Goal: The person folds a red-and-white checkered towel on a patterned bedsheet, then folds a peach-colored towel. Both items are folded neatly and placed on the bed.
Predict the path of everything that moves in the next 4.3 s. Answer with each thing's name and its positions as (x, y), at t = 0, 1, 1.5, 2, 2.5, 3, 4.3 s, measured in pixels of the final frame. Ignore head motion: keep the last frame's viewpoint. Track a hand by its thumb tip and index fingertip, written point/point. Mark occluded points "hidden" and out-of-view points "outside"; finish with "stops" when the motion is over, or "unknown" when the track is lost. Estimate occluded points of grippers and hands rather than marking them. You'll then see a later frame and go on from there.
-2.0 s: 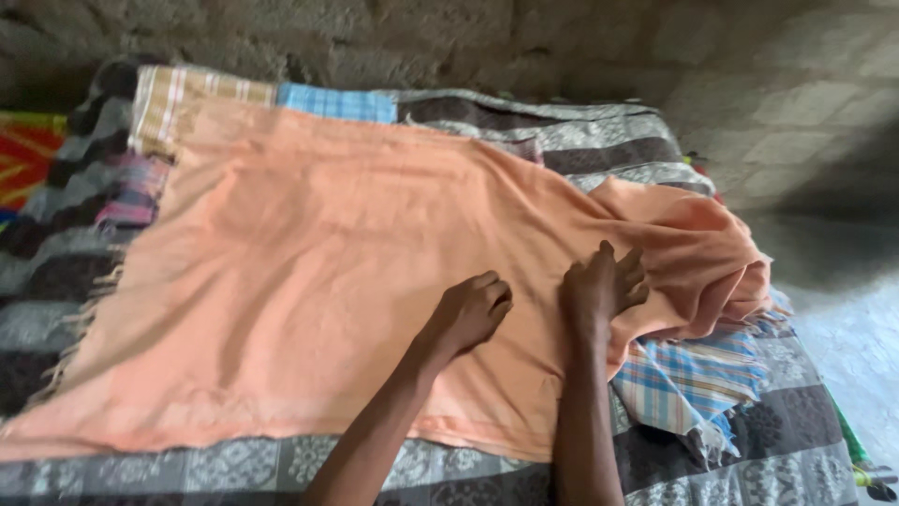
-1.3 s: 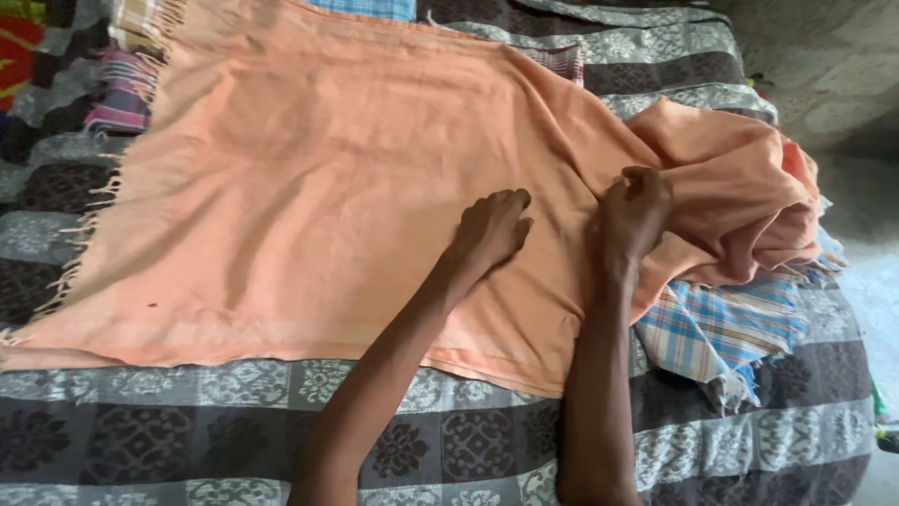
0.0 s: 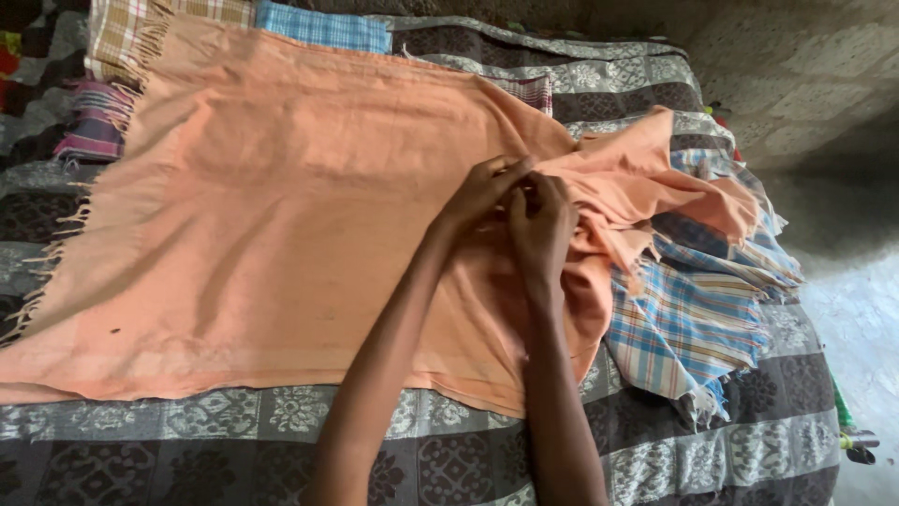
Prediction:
peach fringed towel: (379, 218) (367, 227) (344, 222) (343, 220) (344, 227) (372, 234) (359, 239)
left hand: (528, 160)/(534, 179) (503, 195)/(500, 182) (494, 173)/(490, 160) (444, 159)/(401, 143) (410, 146)/(393, 115) (369, 139)/(380, 155) (363, 256)/(347, 228)
right hand: (518, 189)/(525, 175) (593, 174)/(630, 146) (470, 202)/(467, 183) (566, 200)/(594, 186) (570, 193)/(576, 184) (419, 242)/(404, 222) (431, 272)/(437, 252)

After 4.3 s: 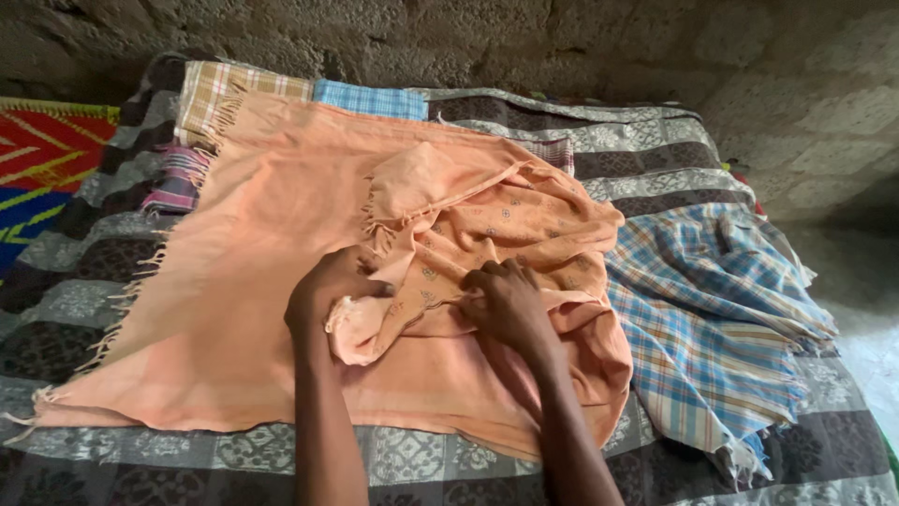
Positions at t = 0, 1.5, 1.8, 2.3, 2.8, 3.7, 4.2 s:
peach fringed towel: (393, 274) (394, 275) (390, 276) (379, 273) (375, 278) (393, 252) (379, 243)
left hand: (396, 290)/(382, 264) (369, 229)/(357, 191) (371, 223)/(351, 211) (302, 223)/(304, 212) (320, 235)/(319, 230) (321, 173)/(323, 165) (304, 167)/(299, 161)
right hand: (460, 305)/(465, 287) (423, 283)/(424, 271) (432, 223)/(440, 186) (476, 182)/(465, 169) (452, 194)/(455, 157) (446, 192)/(462, 168) (437, 165)/(445, 157)

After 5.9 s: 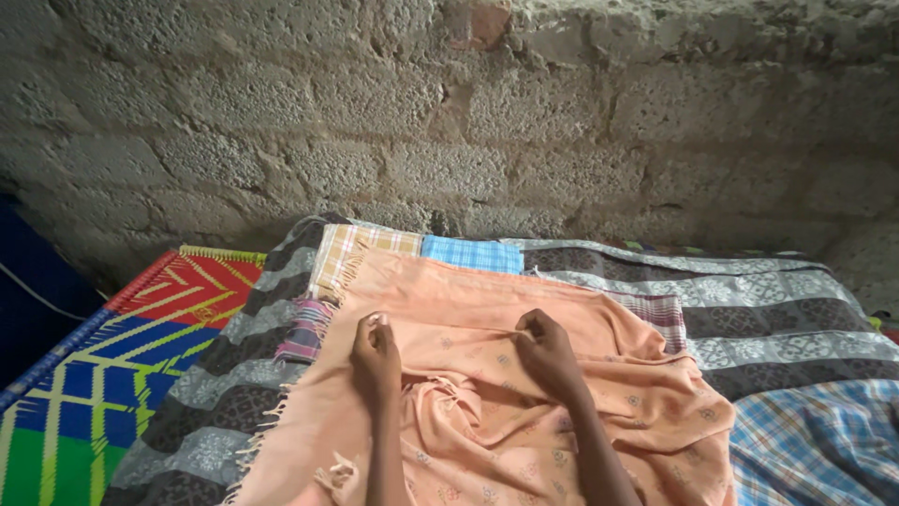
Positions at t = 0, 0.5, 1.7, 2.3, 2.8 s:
peach fringed towel: (478, 387) (482, 384) (465, 362) (470, 368) (480, 374)
left hand: (382, 321)/(379, 317) (400, 343)/(403, 314) (361, 277)/(368, 252) (369, 270)/(364, 247) (465, 302)/(460, 272)
right hand: (515, 333)/(517, 332) (519, 328)/(521, 322) (476, 298)/(469, 269) (474, 288)/(465, 267) (484, 292)/(478, 269)

